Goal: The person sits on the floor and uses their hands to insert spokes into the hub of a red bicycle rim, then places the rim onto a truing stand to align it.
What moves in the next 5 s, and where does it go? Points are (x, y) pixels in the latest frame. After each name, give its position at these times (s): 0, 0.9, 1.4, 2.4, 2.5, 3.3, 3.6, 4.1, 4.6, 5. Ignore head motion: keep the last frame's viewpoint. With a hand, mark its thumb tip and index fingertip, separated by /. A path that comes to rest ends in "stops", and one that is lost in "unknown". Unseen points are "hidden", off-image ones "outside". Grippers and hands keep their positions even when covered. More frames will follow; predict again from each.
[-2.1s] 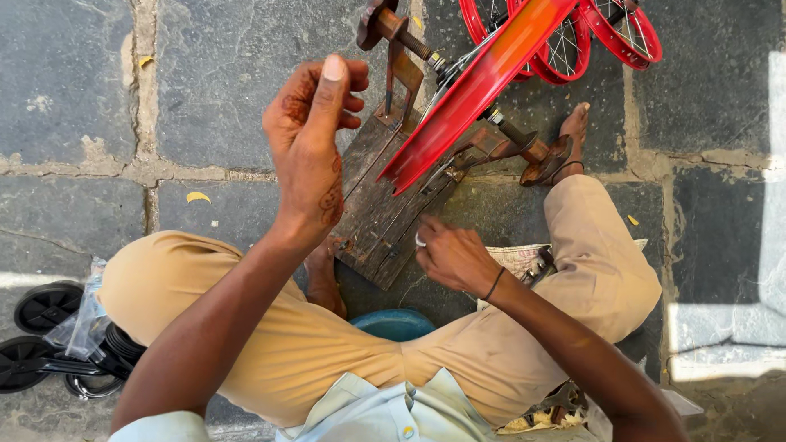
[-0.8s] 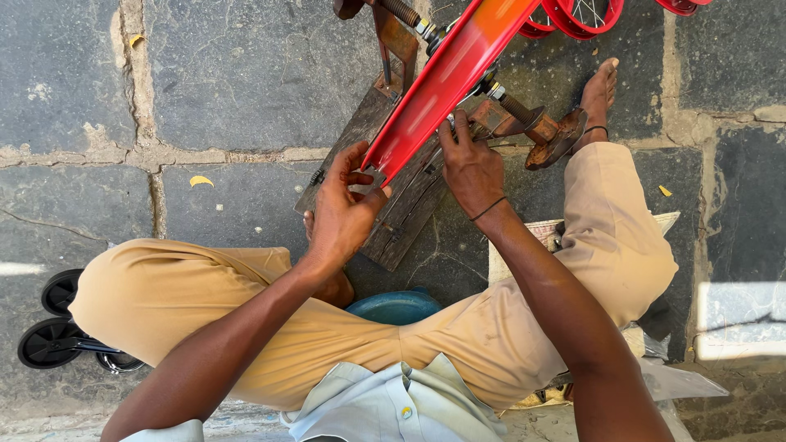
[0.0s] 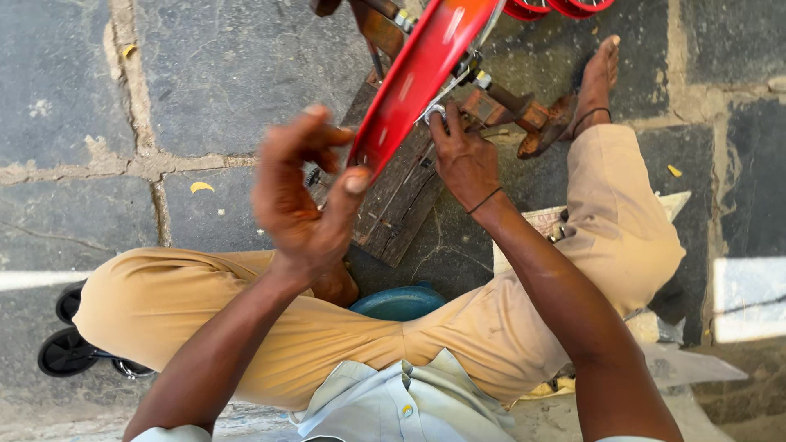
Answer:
red spoked bicycle wheel: (424, 59) (413, 81) (445, 64) (502, 8) (501, 1) (477, 17) (484, 25) (473, 32) (476, 26) (484, 21)
small round metal spoke wrench: (435, 114) (432, 117) (438, 140) hidden hidden hidden hidden (466, 105) hidden hidden
left hand: (374, 172)/(334, 129) (386, 189)/(357, 165) (372, 181)/(346, 121) (467, 140)/(416, 69) (461, 138)/(420, 62) (452, 147)/(415, 68) (453, 137)/(403, 82) (447, 161)/(406, 80) (448, 138)/(396, 51) (453, 144)/(404, 59)
right hand: (451, 140)/(442, 114) (448, 144)/(439, 117) (434, 159)/(438, 141) (414, 105)/(447, 67) (422, 121)/(448, 87) (445, 110)/(451, 82) (409, 109)/(421, 68) (462, 126)/(469, 97) (444, 120)/(460, 66) (440, 119)/(464, 63)

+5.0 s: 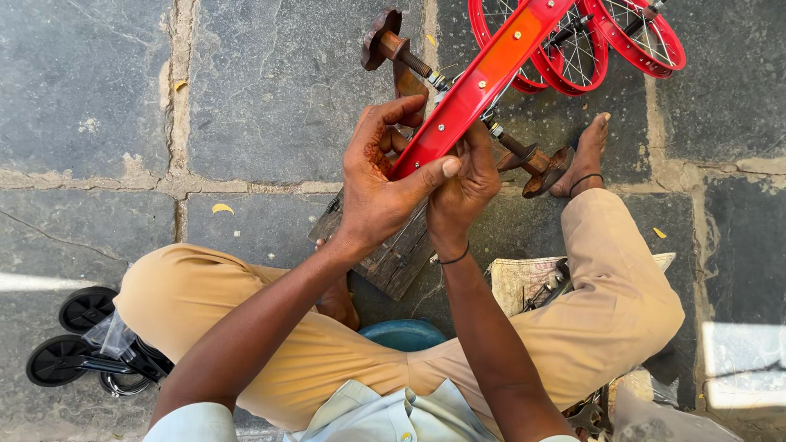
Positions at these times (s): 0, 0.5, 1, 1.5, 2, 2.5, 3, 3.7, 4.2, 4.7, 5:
red spoked bicycle wheel: (481, 81) (481, 82) (479, 81) (486, 67) (479, 96) (474, 101) (468, 105) (461, 107) (455, 102) (454, 105) (455, 110)
left hand: (454, 167)/(420, 102) (447, 170)/(433, 110) (455, 165)/(444, 102) (469, 142)/(433, 52) (335, 128)/(355, 139) (353, 177)/(360, 182) (364, 180)/(369, 181) (403, 202)/(384, 171) (391, 190)/(365, 152) (409, 198)/(385, 156) (401, 210)/(374, 172)
right hand: (444, 149)/(464, 111) (439, 156)/(458, 128) (432, 137)/(465, 117) (450, 134)/(466, 102) (430, 204)/(432, 187) (449, 175)/(445, 164) (449, 173)/(444, 162) (450, 175)/(442, 162) stops

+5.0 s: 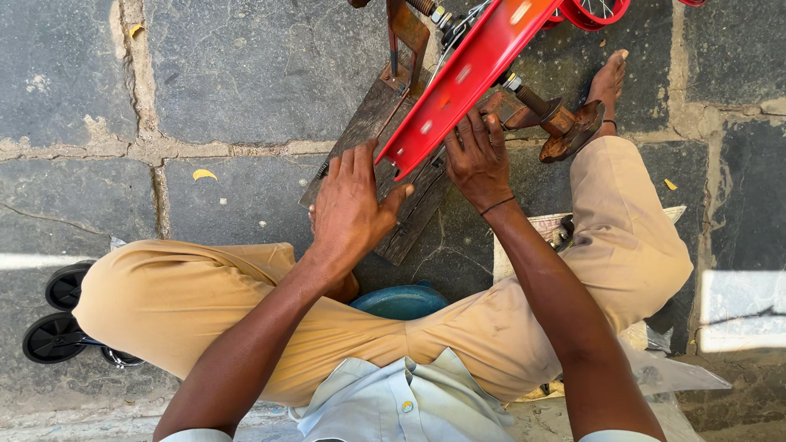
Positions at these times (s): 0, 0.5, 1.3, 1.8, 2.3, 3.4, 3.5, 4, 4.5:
red spoked bicycle wheel: (469, 64) (464, 61) (516, 40) (508, 46) (523, 40) (503, 45) (502, 44) (515, 46) (539, 37)
small round metal spoke wrench: hidden (447, 128) hidden hidden hidden hidden hidden hidden (491, 90)
left hand: (405, 186)/(373, 142) (402, 176)/(379, 146) (473, 166)/(433, 74) (465, 162)/(434, 90) (476, 165)/(445, 78) (468, 153)/(427, 80) (467, 156)/(438, 82) (486, 136)/(447, 61) (483, 121)/(454, 53)
right hand: (457, 136)/(445, 116) (442, 142)/(445, 128) (458, 126)/(472, 85) (463, 138)/(471, 101) (468, 129)/(478, 62) (418, 116)/(464, 71) (433, 137)/(469, 97) (457, 109)/(483, 60) (490, 94)/(499, 70)

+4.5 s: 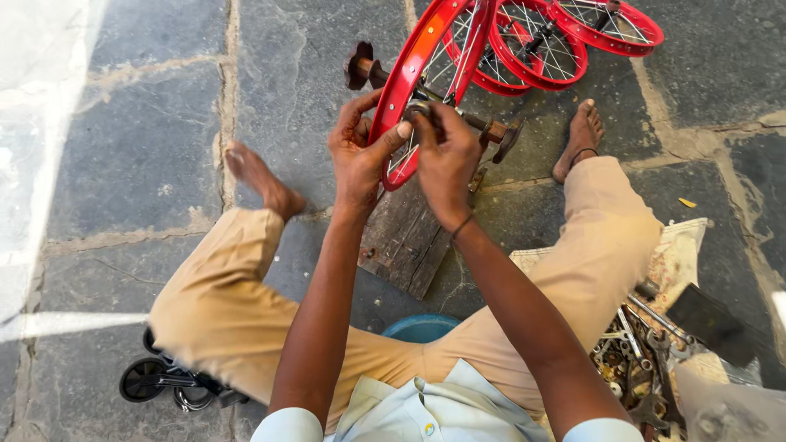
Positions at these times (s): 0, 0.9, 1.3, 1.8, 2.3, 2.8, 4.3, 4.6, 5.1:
red spoked bicycle wheel: (432, 76) (436, 65) (442, 101) (420, 115) (429, 119) (419, 121) (402, 112) (378, 83) (398, 103)
small round metal spoke wrench: (418, 114) (465, 128) (419, 181) hidden hidden hidden hidden hidden hidden
left hand: (406, 129)/(385, 96) (369, 117)/(378, 91) (367, 128)/(368, 123) (346, 185)/(350, 184) (354, 194)/(356, 193) (358, 195)/(360, 193) (382, 174)/(364, 156) (373, 134)/(338, 98) (380, 168)/(357, 147)
right hand: (415, 116)/(421, 102) (459, 144)/(464, 139) (416, 186)/(421, 180) (420, 172)/(415, 164) (432, 159)/(429, 145) stops

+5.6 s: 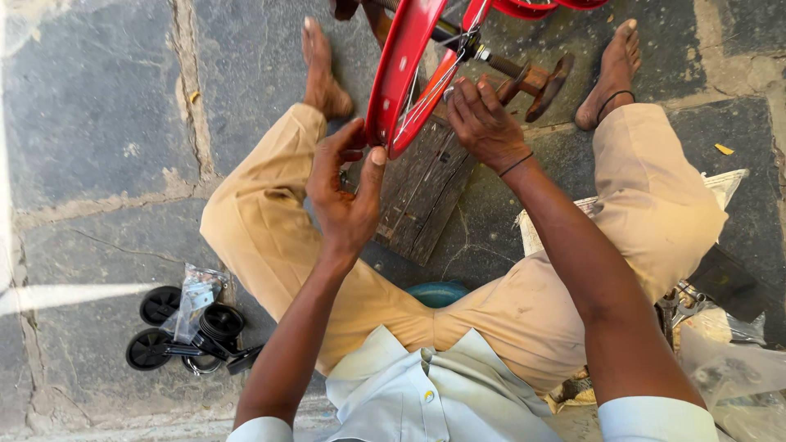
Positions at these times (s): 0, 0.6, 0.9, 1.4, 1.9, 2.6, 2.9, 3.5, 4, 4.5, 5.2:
red spoked bicycle wheel: (424, 52) outside outside outside outside outside outside outside (470, 17) (452, 16) (457, 10)
left hand: (388, 154)/(362, 130) (453, 98)/(412, 9) (453, 88)/(403, 21) (448, 98)/(424, 71) (446, 98)/(395, 41) (439, 100)/(396, 52) (453, 107)/(417, 33) (446, 103)/(400, 46) (448, 104)/(412, 74) (442, 99)/(405, 39) (445, 107)/(410, 57)
right hand: (459, 113)/(455, 96) (450, 81)/(459, 44) (452, 77)/(431, 22) (437, 83)/(435, 46) (447, 77)/(430, 32) (445, 79)/(437, 61) (445, 89)/(451, 50) (421, 92)/(440, 65) (417, 87)/(433, 46) (429, 87)/(439, 60) (432, 110)/(449, 65)

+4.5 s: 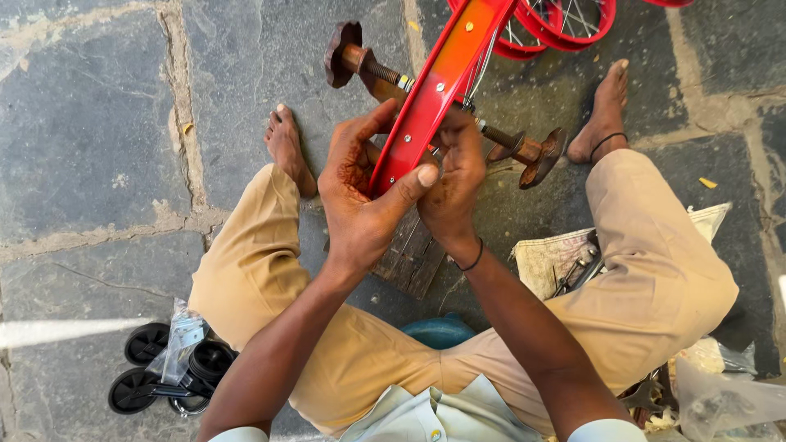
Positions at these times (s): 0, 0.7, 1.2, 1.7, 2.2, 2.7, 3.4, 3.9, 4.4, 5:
red spoked bicycle wheel: (443, 83) (448, 83) (449, 79) (445, 71) (426, 74) (453, 104) (435, 106) (431, 110) (431, 115) (405, 115)
left hand: (434, 164)/(398, 103) (437, 172)/(402, 121) (438, 169)/(391, 106) (431, 162)/(384, 112) (414, 156)/(374, 74) (299, 174)/(314, 177) (358, 195)/(368, 203) (374, 201)/(370, 191) (394, 207)/(373, 179) (400, 203)/(345, 160)
right hand: (421, 147)/(430, 118) (424, 176)/(440, 129) (440, 154)/(413, 92) (399, 139)/(428, 115) (451, 153)/(454, 140) (435, 180)/(431, 165) (448, 153)/(444, 142) stops

